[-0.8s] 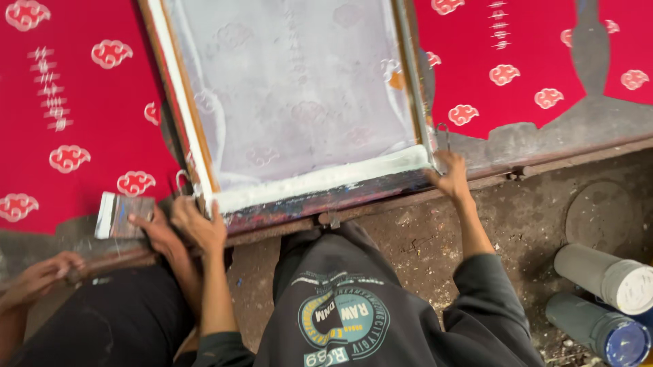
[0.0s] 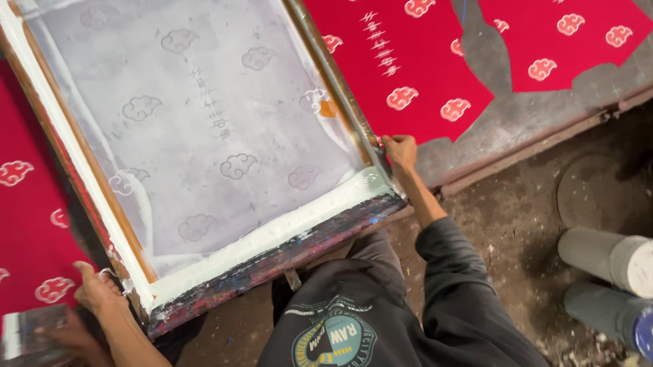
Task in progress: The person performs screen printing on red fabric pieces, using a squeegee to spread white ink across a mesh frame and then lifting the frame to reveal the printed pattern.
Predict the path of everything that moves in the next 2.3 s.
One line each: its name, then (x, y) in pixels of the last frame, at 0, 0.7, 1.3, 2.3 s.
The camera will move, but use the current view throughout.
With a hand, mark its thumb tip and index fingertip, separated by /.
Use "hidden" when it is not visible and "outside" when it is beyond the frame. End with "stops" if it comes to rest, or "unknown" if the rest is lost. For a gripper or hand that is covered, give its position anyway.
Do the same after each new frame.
wooden mesh screen printing frame: (204, 117) (395, 77) (389, 66) (415, 73)
left hand: (78, 264)/(97, 276) (283, 182)/(293, 197) (294, 180)/(298, 190) (389, 227)/(384, 230)
right hand: (386, 138)/(388, 145) (540, 69)/(537, 78) (515, 91)/(523, 94) (530, 145)/(523, 133)

